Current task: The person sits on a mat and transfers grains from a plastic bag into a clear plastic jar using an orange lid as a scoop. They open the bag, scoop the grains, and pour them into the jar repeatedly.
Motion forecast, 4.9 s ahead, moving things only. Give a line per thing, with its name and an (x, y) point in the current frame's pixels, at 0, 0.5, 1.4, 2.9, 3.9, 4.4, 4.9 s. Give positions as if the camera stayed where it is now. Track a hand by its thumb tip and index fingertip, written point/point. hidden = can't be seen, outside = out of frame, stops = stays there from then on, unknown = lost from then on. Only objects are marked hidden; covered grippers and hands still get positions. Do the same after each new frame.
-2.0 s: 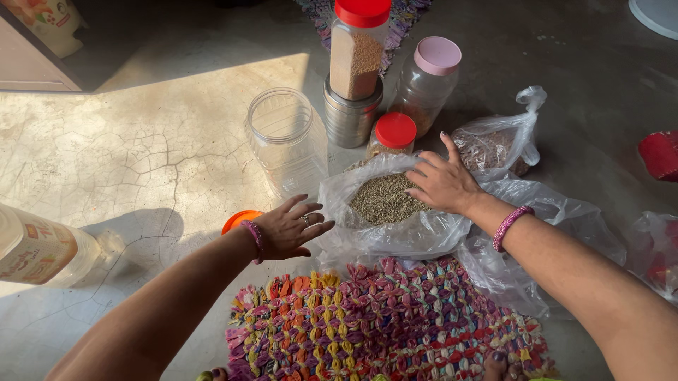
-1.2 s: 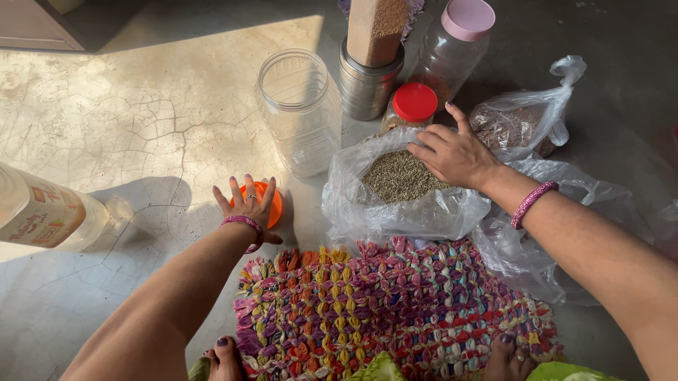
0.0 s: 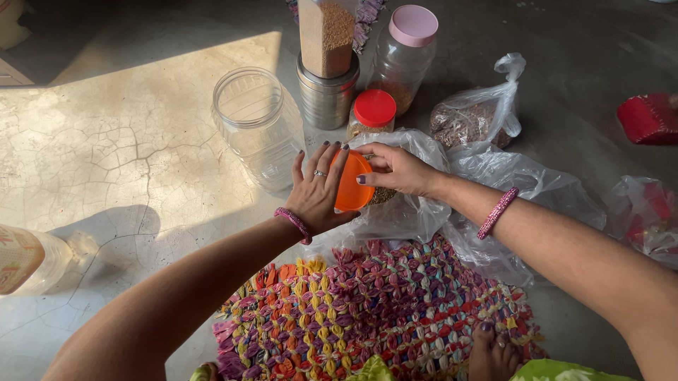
orange plastic lid: (349, 180) (390, 146) (388, 169) (388, 169) (407, 155) (421, 120) (415, 138)
clear ribbed open plastic jar: (260, 128) (260, 128) (260, 128) (260, 128) (312, 130) (292, 158) (311, 164)
open plastic bag of greenish grains: (390, 194) (390, 194) (373, 192) (380, 201) stops
left hand: (358, 215)/(343, 147) (360, 208)/(334, 156) (338, 203)/(331, 172) (317, 159)/(269, 96) (324, 165)/(298, 118) (354, 187)/(358, 99) (385, 185)/(385, 91)
right hand: (363, 174)/(353, 152) (402, 156)/(401, 141) (398, 160)/(402, 163) (405, 156)/(405, 155) (424, 144)/(424, 142) (441, 116)/(440, 112) (433, 127)/(435, 122)

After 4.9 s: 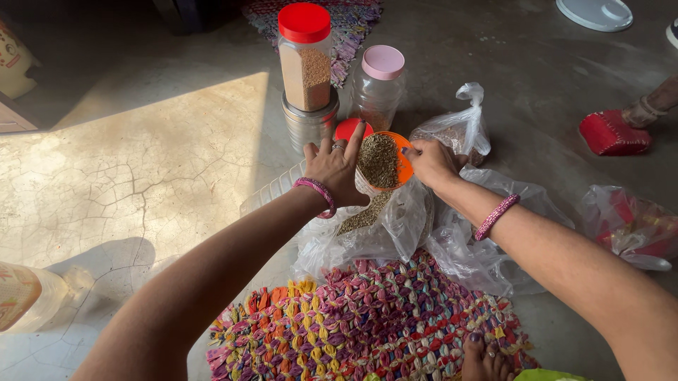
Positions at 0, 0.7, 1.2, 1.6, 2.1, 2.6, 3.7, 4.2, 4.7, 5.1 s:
orange plastic lid: (387, 160) (377, 165) (365, 159) (346, 150) (366, 143) (359, 194) (375, 194) (385, 193) (391, 189) (372, 175)
clear ribbed open plastic jar: (295, 188) (299, 194) (297, 196) (292, 194) (292, 193) (257, 205) (256, 206) (279, 195) (285, 201) (283, 201)
left hand: (364, 204)/(357, 120) (364, 208)/(349, 130) (361, 203)/(341, 126) (351, 199)/(322, 119) (347, 196)/(316, 121) (313, 227)/(301, 151) (320, 225)/(313, 150) (335, 212)/(318, 133) (343, 221)/(338, 144) (346, 222)/(342, 144)
right hand: (406, 149)/(409, 145) (390, 150)/(393, 152) (370, 156)/(376, 150) (355, 161)/(359, 150) (375, 138)/(383, 127) (372, 188)/(369, 188) (377, 187)/(375, 181) (390, 184)/(392, 173) (405, 179)/(402, 174) (386, 166)/(381, 164)

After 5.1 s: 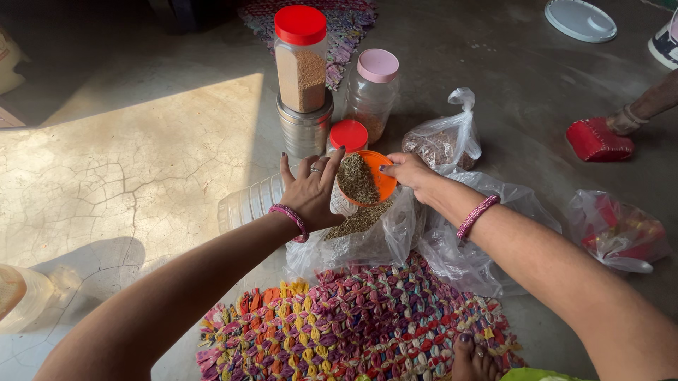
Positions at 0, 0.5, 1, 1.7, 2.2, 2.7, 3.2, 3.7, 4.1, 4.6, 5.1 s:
orange plastic lid: (368, 178) (360, 173) (364, 168) (344, 149) (342, 146) (370, 160) (376, 192) (362, 191) (347, 174) (368, 183) (363, 191)
clear ribbed open plastic jar: (281, 202) (280, 200) (285, 199) (289, 197) (291, 193) (279, 194) (260, 180) (239, 176) (241, 181) stops
open plastic bag of greenish grains: (356, 224) (356, 224) (356, 224) (356, 224) (356, 224) (356, 224) (356, 224) (356, 224) (356, 224) (356, 224) (357, 209)
left hand: (342, 224)/(339, 146) (344, 216)/(333, 138) (352, 212)/(338, 138) (350, 200)/(323, 125) (343, 199)/(313, 124) (307, 193)/(263, 127) (275, 170)/(231, 130) (255, 179)/(209, 155) (274, 190)/(225, 146) (348, 231)/(337, 184) (337, 231)/(307, 192)
right hand: (382, 169)/(377, 167) (371, 158)/(370, 153) (369, 152)/(370, 147) (353, 143)/(351, 133) (349, 130)/(348, 124) (384, 145)/(384, 144) (374, 172)/(376, 168) (367, 179)/(363, 174) (359, 161)/(355, 154) (380, 178)/(376, 167) (374, 188)/(370, 179)

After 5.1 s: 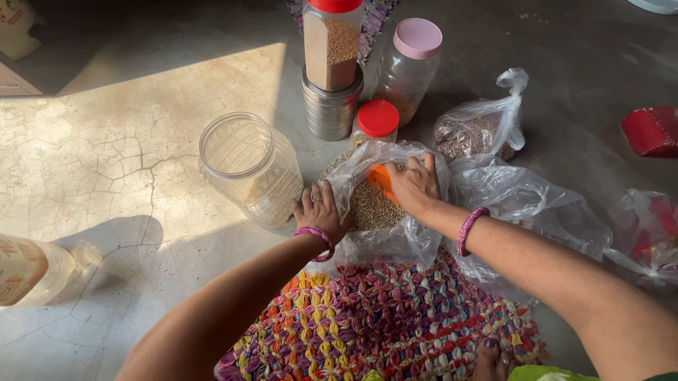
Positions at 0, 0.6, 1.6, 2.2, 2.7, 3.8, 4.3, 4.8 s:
orange plastic lid: (383, 182) (382, 194) (388, 204) (389, 194) (386, 197) (409, 184) (427, 161) (420, 163)
open plastic bag of greenish grains: (378, 208) (378, 206) (380, 202) (383, 208) (391, 211) (397, 223) (396, 257) (396, 257)
left hand: (353, 224)/(323, 181) (345, 215)/(325, 205) (368, 205)/(364, 197) (361, 183)/(353, 189) (358, 181)/(349, 186) (363, 176)/(333, 160) (372, 191)/(341, 140) (320, 166)/(260, 91)
right hand: (396, 180)/(392, 170) (389, 187)/(385, 174) (403, 192)/(402, 197) (405, 187)/(406, 182) (404, 189)/(402, 184) (432, 177)/(428, 180) (454, 156)/(448, 162) (446, 159)/(439, 166)

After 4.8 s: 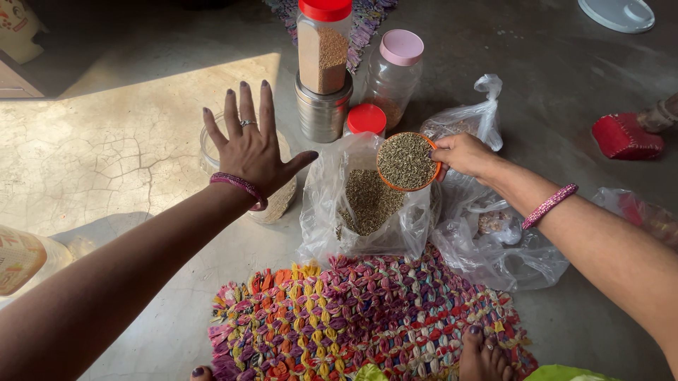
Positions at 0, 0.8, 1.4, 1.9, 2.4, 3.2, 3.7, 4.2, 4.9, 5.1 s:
orange plastic lid: (409, 161) (403, 158) (403, 153) (408, 155) (409, 156) (408, 155) (405, 156) (408, 159) (416, 180) (416, 182)
clear ribbed open plastic jar: (251, 167) (296, 166) (317, 182) (322, 180) (324, 177) (324, 174) (324, 175) (325, 177) (330, 184) (329, 185)
left hand: (316, 157)/(261, 87) (319, 198)/(283, 115) (385, 197)/(366, 123) (393, 194)/(381, 121) (392, 191)/(381, 123) (393, 192)/(383, 118) (393, 195)/(382, 118) (394, 196)/(386, 122) (394, 213)/(401, 141) (394, 214)/(403, 143)
right hand: (433, 156)/(427, 163) (428, 154)/(421, 159) (428, 151)/(420, 155) (430, 150)/(422, 152) (432, 146)/(431, 154) (427, 142)/(432, 158) (426, 142)/(430, 148) (427, 146)/(435, 154) (433, 169)/(440, 183) (433, 169)/(441, 183)

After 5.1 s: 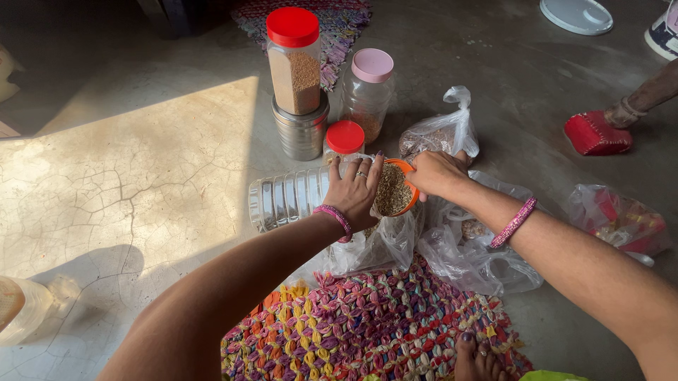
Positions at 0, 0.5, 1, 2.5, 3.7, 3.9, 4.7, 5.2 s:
orange plastic lid: (394, 187) (389, 179) (382, 171) (361, 139) (392, 152) (394, 148) (448, 180) (447, 183)
clear ribbed open plastic jar: (310, 198) (309, 193) (306, 192) (298, 187) (232, 191) stops
open plastic bag of greenish grains: (368, 228) (368, 228) (368, 228) (368, 228) (368, 228) (368, 228) (365, 209) (367, 210)
left hand: (375, 221)/(377, 151) (379, 212)/(373, 143) (375, 206)/(367, 137) (365, 197)/(341, 124) (240, 191)/(214, 172) (256, 200)/(237, 173) (345, 216)/(314, 192) (351, 213)/(326, 186)
right hand: (408, 174)/(418, 187) (391, 161)/(408, 167) (378, 155)/(395, 158) (373, 143)/(384, 136) (411, 144)/(419, 155) (413, 140)/(420, 152) (466, 178)/(466, 183) (368, 181)/(366, 174)

